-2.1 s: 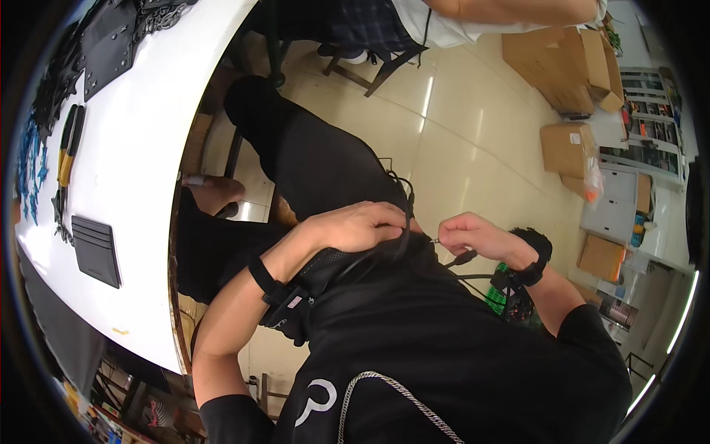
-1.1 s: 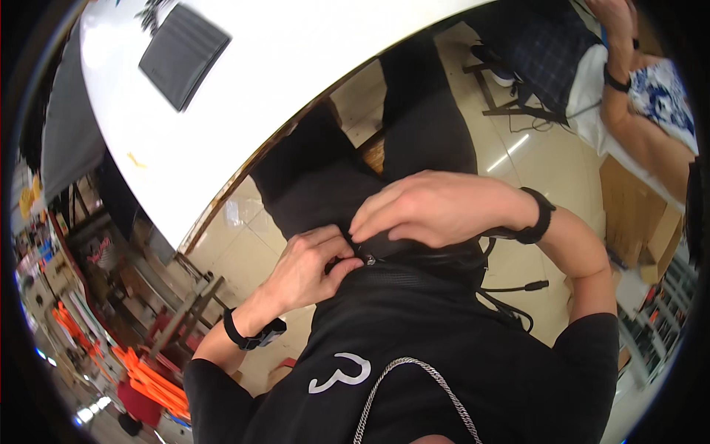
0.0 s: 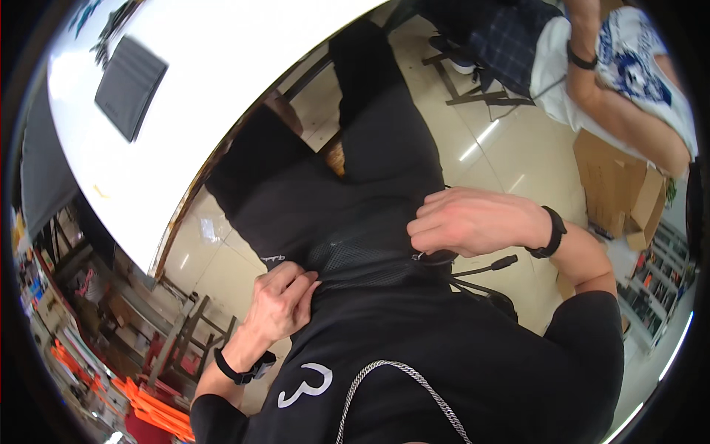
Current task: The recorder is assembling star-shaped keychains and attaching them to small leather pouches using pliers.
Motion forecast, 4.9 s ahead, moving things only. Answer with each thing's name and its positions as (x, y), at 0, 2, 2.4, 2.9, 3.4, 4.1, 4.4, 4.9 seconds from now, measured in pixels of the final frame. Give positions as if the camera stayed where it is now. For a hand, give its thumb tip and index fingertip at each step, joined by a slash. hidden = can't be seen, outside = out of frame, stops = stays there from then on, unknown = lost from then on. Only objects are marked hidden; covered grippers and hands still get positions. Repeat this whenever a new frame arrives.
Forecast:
left hand: (313, 283)/(312, 281) (396, 256)/(403, 249) (391, 257)/(394, 251) (382, 261)/(386, 253) (322, 291)/(309, 245) (368, 260)/(356, 254) (324, 255)/(312, 252) (335, 238)/(323, 234)
right hand: (437, 251)/(443, 243) (423, 258)/(435, 249) (420, 248)/(407, 238) (456, 257)/(457, 250) (414, 254)/(405, 203) (455, 268)/(454, 229) (422, 237)/(419, 212) (447, 208)/(446, 190)

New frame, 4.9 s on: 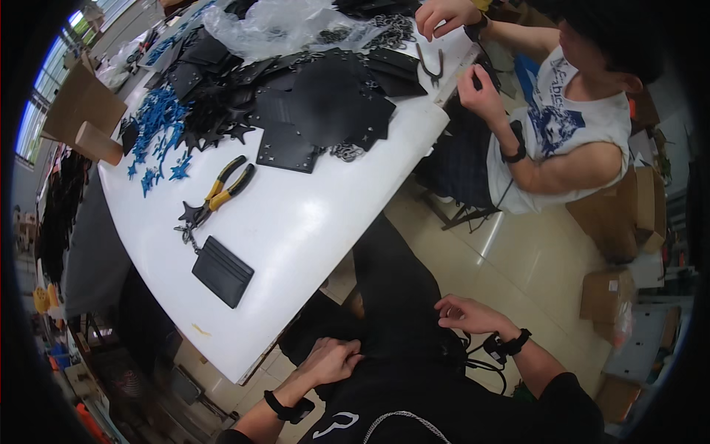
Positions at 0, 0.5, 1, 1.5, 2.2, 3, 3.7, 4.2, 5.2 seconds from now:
black leather card pouch with star keychain: (222, 270) (222, 270) (222, 270) (222, 270) (196, 270) (167, 235) (182, 219) (193, 232) (233, 271)
yellow and black pliers: (220, 194) (220, 194) (237, 193) (263, 145) stops
left hand: (364, 359)/(355, 357) (338, 408)/(343, 380) (307, 426)/(304, 405) (188, 234)/(181, 222) (135, 232)/(137, 228) (109, 188)/(110, 160) (122, 179)/(117, 138) (139, 208)/(134, 163) (194, 262)/(187, 237)
right hand: (441, 323)/(440, 309) (346, 225)/(328, 204) (245, 196)/(236, 175) (210, 213)/(182, 203) (204, 237)/(156, 199) (180, 226)/(140, 176) (172, 214)/(135, 157) (181, 196)/(143, 195) (182, 228)/(195, 264)

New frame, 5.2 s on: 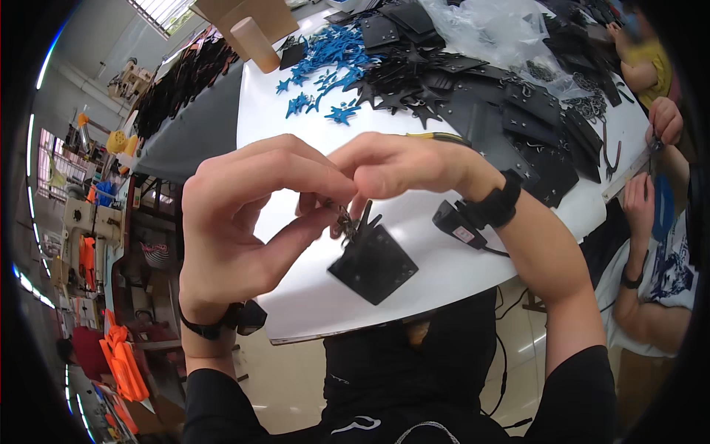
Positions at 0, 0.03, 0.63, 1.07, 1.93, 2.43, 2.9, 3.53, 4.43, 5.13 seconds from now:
black leather card pouch with star keychain: (373, 263) (369, 257) (364, 246) (371, 240) (380, 242) (417, 227) stops
blue star charm: hidden hidden hidden hidden hidden hidden hidden hidden (342, 116) (346, 85)
left hand: (326, 225)/(343, 199) (320, 219)/(336, 196) (328, 174)/(329, 164) (328, 166)/(330, 158) (342, 166)/(347, 161) (358, 159)/(362, 153) (332, 105)/(335, 93) (331, 60)/(333, 60) (334, 127)/(328, 121) (338, 100)/(345, 87)
right hand: (344, 186)/(319, 223) (339, 196)/(315, 226) (317, 167)/(340, 211) (357, 146)/(365, 157) (392, 215)/(371, 205) (417, 198)/(400, 189) (389, 155)/(388, 147) (433, 78)/(437, 75) (555, 83)/(550, 71) (542, 81)/(543, 76)

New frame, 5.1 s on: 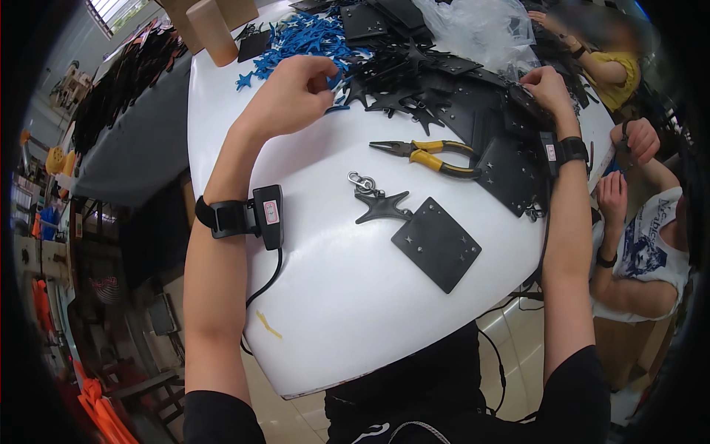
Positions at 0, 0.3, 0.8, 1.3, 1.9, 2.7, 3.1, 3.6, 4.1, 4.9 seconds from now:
blue star charm: (334, 80) (345, 51) (406, 77) (401, 66) (387, 66) (404, 78) (391, 82) (390, 75) (382, 78) (415, 126)
small metal jump ring: hidden hidden (460, 57) (411, 77) (410, 70) (407, 78) (411, 75) (404, 70) (403, 77) (409, 68)
left hand: (325, 97)/(331, 82) (342, 47)/(335, 59) (399, 80)/(394, 92) (402, 82)/(400, 75) (387, 75)/(386, 61) (396, 80)/(396, 77) (400, 83)/(407, 73) (401, 84)/(402, 67) (394, 87)/(392, 74) (406, 79)/(406, 73)
right hand: (525, 86)/(525, 80) (533, 71)/(535, 68) (469, 59)/(463, 48) (420, 82)/(411, 74) (420, 71)/(411, 67) (417, 83)/(409, 77) (417, 80)/(409, 69) (414, 75)/(404, 62) (409, 77)/(399, 68) (413, 66)/(408, 71)

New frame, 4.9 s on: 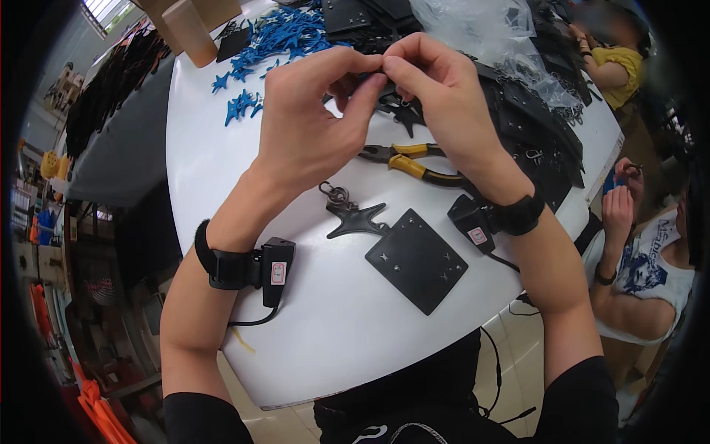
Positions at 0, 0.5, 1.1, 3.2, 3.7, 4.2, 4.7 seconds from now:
black leather card pouch with star keychain: (416, 260) (412, 263) (410, 258) (401, 216) (401, 219) (415, 238) (404, 231)
blue star charm: (383, 131) (401, 175) (375, 216) (383, 93) (388, 182) (403, 246) (403, 246)
left hand: (377, 77)/(378, 70) (336, 194)/(338, 178) (336, 191)/(342, 184) (351, 141)/(345, 130) (357, 167)/(350, 157) (332, 199)/(328, 193) (320, 155)/(309, 155)
right hand: (387, 62)/(382, 68) (405, 142)/(415, 139) (388, 186)/(387, 183) (402, 75)/(399, 81) (400, 162)/(405, 159) (402, 230)/(409, 225) (399, 181)/(403, 180)

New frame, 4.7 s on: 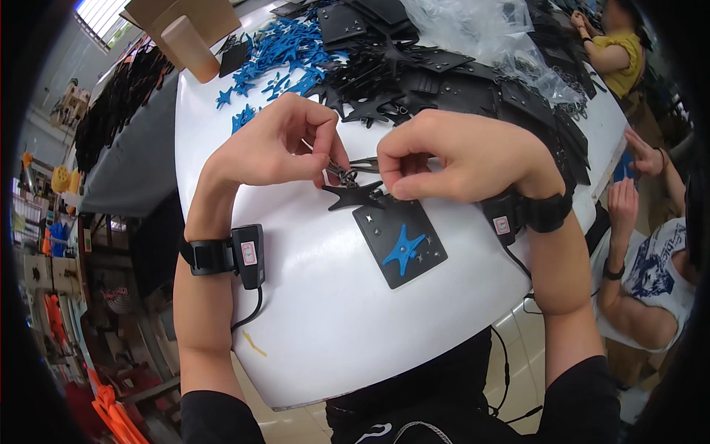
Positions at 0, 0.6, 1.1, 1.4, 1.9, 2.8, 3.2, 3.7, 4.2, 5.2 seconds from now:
blue star charm: (403, 250) (413, 245) (400, 167) (369, 94) (359, 72) (365, 78) (360, 79) (370, 94) (346, 89) (381, 69)
small metal jump ring: hidden hidden (394, 96) (378, 80) (363, 83) (373, 78) (370, 87) (373, 79) (356, 85) (394, 57)
left hand: (321, 166)/(310, 166) (387, 253)/(403, 218) (387, 178)/(385, 168) (347, 102)/(345, 96) (353, 96)/(346, 76) (361, 97)/(359, 66) (356, 95)/(355, 67) (361, 106)/(364, 80) (350, 94)/(351, 81) (348, 120)/(348, 101)
right hand: (397, 188)/(402, 187) (425, 103)/(429, 104) (400, 94)/(390, 89) (386, 85)/(373, 85) (373, 82)/(360, 89) (379, 74)/(382, 68) (375, 82)/(381, 77) (377, 79)/(386, 74) (366, 87)/(368, 79) (396, 53)/(392, 59)

